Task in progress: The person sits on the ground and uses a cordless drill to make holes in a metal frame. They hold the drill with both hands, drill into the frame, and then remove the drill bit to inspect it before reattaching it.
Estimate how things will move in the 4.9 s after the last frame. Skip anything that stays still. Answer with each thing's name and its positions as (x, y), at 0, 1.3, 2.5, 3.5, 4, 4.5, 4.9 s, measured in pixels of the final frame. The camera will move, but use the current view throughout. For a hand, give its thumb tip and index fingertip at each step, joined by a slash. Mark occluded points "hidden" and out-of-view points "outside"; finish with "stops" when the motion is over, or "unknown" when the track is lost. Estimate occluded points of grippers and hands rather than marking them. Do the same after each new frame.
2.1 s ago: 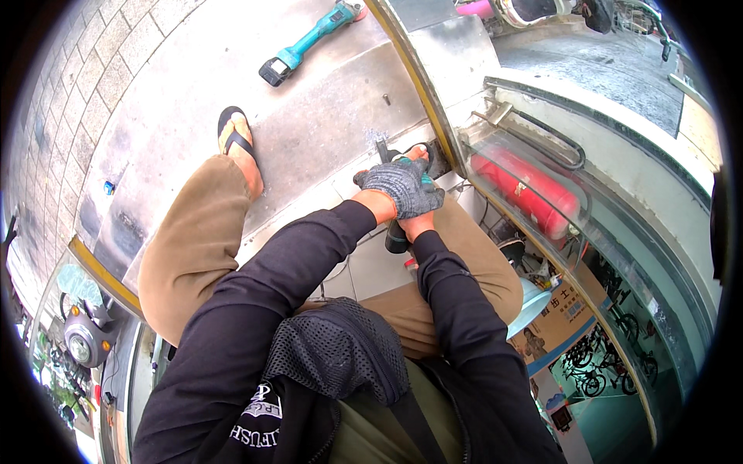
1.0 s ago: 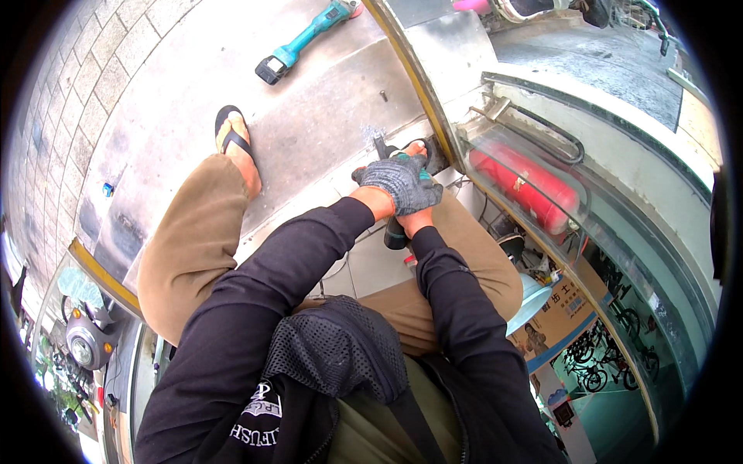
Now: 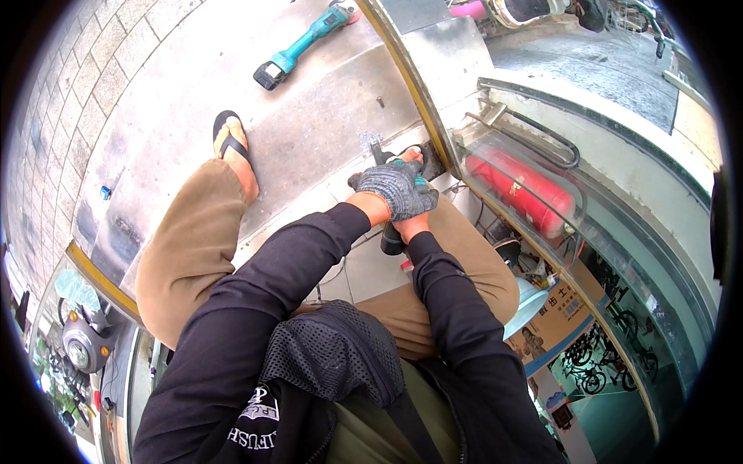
left hand: (433, 194)/(412, 173) (434, 194)/(412, 174) (432, 197)/(419, 156) stops
right hand: (383, 195)/(396, 177) (385, 195)/(396, 180) (395, 206)/(405, 184) (394, 204)/(405, 187) (393, 200)/(404, 185) stops

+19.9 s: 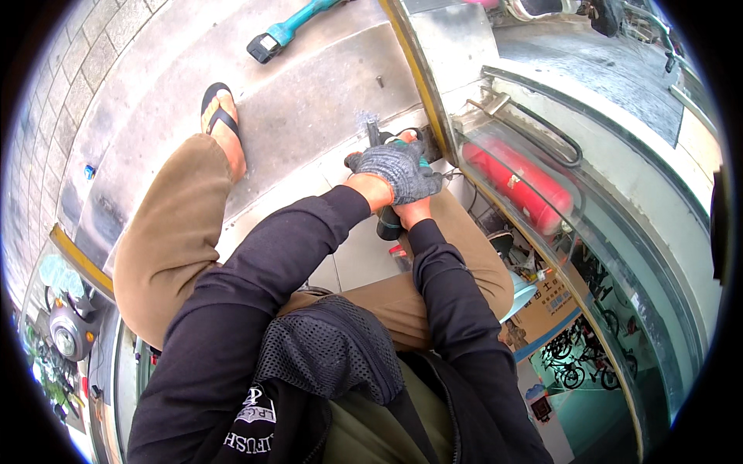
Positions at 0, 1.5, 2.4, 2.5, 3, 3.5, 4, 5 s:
green and black cordless drill: (402, 183) (398, 166) (503, 261) (505, 253) (484, 231) (534, 186) (490, 249) (466, 178)
short metal tube: (374, 135) (365, 135) (418, 145) (438, 154) (481, 207) (432, 115) (342, 85) (340, 93)
left hand: (429, 176)/(412, 153) (374, 145)/(349, 135) (411, 284)/(384, 235) (415, 286)/(393, 243) (425, 299)/(427, 269) (417, 178)/(399, 155) (398, 133)/(391, 109) (350, 158)/(325, 155)
right hand: (383, 180)/(398, 159) (383, 168)/(386, 163) (498, 278)/(478, 260) (501, 269)/(480, 249) (507, 238)/(483, 207) (500, 194)/(517, 170) (480, 232)/(504, 230) (465, 191)/(439, 182)

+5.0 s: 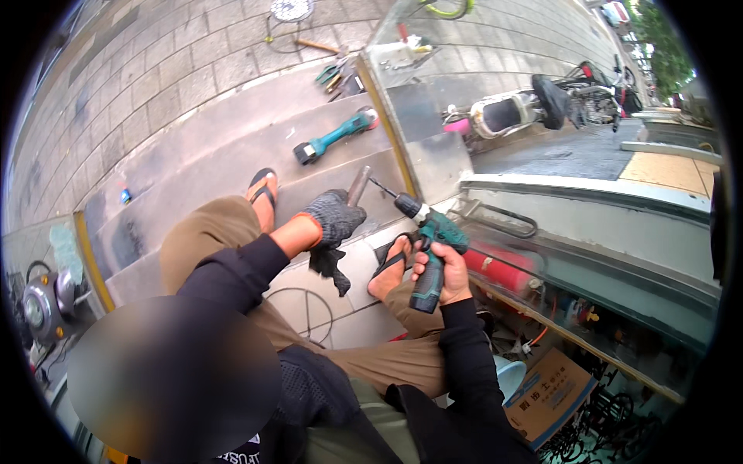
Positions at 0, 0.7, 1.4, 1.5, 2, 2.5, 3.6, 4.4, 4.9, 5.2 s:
green and black cordless drill: (438, 237) (465, 274) (460, 263) (457, 262) (456, 262) (444, 283) (452, 267) (422, 256) (399, 261) (394, 266)
short metal tube: (358, 188) (379, 177) (369, 178) (363, 181) (358, 179) (349, 189) (402, 226) (362, 215) (365, 236) (363, 239)
left hand: (362, 218)/(346, 220) (393, 202)/(392, 185) (375, 200)/(362, 191) (367, 203)/(356, 195) (365, 198)/(355, 191) (366, 208)/(357, 202) (374, 211)/(382, 195) (378, 225)/(375, 220) (374, 244)/(371, 239) (368, 244)/(366, 240)
right hand: (437, 244)/(420, 242) (438, 283)/(439, 272) (439, 279)/(432, 267) (432, 278)/(429, 262) (436, 280)/(428, 272) (416, 297)/(415, 274) (460, 287)/(438, 281) (408, 266)/(406, 263) (386, 270)/(388, 264) (380, 274)/(390, 258)

